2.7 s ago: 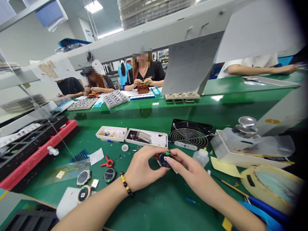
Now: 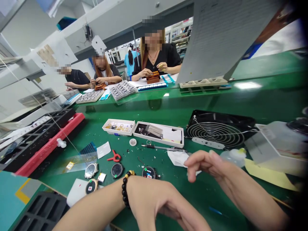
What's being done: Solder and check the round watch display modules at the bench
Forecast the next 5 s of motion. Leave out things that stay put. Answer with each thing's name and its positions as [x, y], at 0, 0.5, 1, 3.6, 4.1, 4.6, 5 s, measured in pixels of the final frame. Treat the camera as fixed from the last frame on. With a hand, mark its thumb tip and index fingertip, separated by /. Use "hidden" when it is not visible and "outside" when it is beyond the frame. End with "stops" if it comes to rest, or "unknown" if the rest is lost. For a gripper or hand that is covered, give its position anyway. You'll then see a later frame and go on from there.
round black smartwatch with stickered display: hidden hidden [197, 170] hidden hidden [183, 157] [166, 150]
right hand: [284, 146]/[264, 166] [284, 149]/[262, 169] [285, 150]/[261, 152] unknown

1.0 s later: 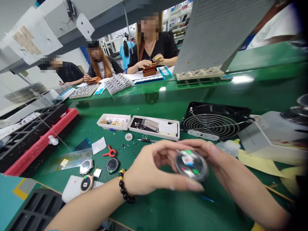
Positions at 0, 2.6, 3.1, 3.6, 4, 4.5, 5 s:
round black smartwatch with stickered display: [191, 166] hidden hidden [176, 152] [158, 147] [155, 144] [155, 143]

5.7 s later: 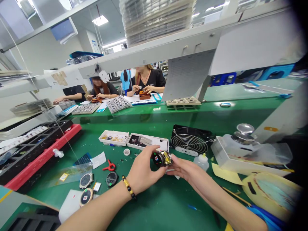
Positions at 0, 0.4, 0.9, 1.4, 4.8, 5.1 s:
round black smartwatch with stickered display: [162, 158] [160, 161] [152, 162] [160, 183] [165, 184] [168, 182]
teal corded electric screwdriver: hidden hidden hidden hidden outside [215, 192]
left hand: [241, 167]/[239, 148] [247, 169]/[243, 152] [249, 173]/[244, 154] outside/[258, 213] outside/[265, 217] outside/[267, 218]
right hand: [248, 153]/[239, 158] [247, 153]/[237, 160] [252, 150]/[240, 151] [264, 181]/[251, 172] unknown

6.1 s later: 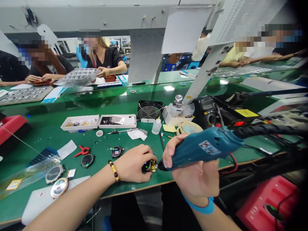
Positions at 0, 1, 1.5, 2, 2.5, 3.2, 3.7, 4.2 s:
round black smartwatch with stickered display: [150, 166] [150, 164] [149, 163] [155, 161] [161, 157] [149, 156] [131, 170] [131, 170]
teal corded electric screwdriver: [201, 147] [188, 150] [210, 140] [198, 138] [196, 138] [204, 123] [245, 134] [230, 161]
left hand: [228, 173]/[235, 162] [228, 172]/[231, 162] [235, 176]/[234, 164] [232, 176]/[227, 172] [231, 174]/[228, 171] [234, 174]/[230, 170] [218, 144]/[215, 145] [210, 140]/[206, 142]
right hand: [297, 155]/[258, 138] [286, 161]/[244, 142] outside/[264, 131] [290, 147]/[254, 131] [284, 149]/[249, 134] outside/[273, 126] outside outside

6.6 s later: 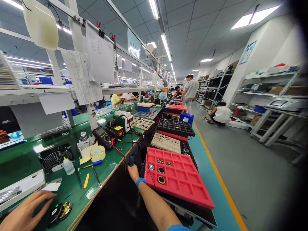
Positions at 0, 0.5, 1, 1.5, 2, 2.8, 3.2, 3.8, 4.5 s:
round black smartwatch with stickered display: [60, 212] outside hidden hidden hidden outside outside outside outside
black metal tweezers: [96, 176] [96, 176] [96, 176] outside outside outside outside outside outside
right hand: [203, 161]/[204, 161] [201, 179]/[203, 181] unknown

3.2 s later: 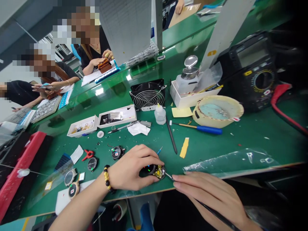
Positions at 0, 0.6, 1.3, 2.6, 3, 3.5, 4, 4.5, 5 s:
round black smartwatch with stickered display: [154, 171] [154, 171] [153, 169] [152, 164] stops
black metal tweezers: [205, 205] [201, 205] [200, 204] [207, 200] [205, 197] [203, 202] [202, 193] [204, 178] [205, 182]
right hand: [271, 186]/[254, 185] [268, 186]/[254, 187] [267, 185]/[254, 187] [269, 187]/[255, 185] [261, 184]/[252, 184] [262, 185]/[250, 184] [260, 181]/[252, 180] [255, 176]/[252, 174] [255, 175]/[252, 174]

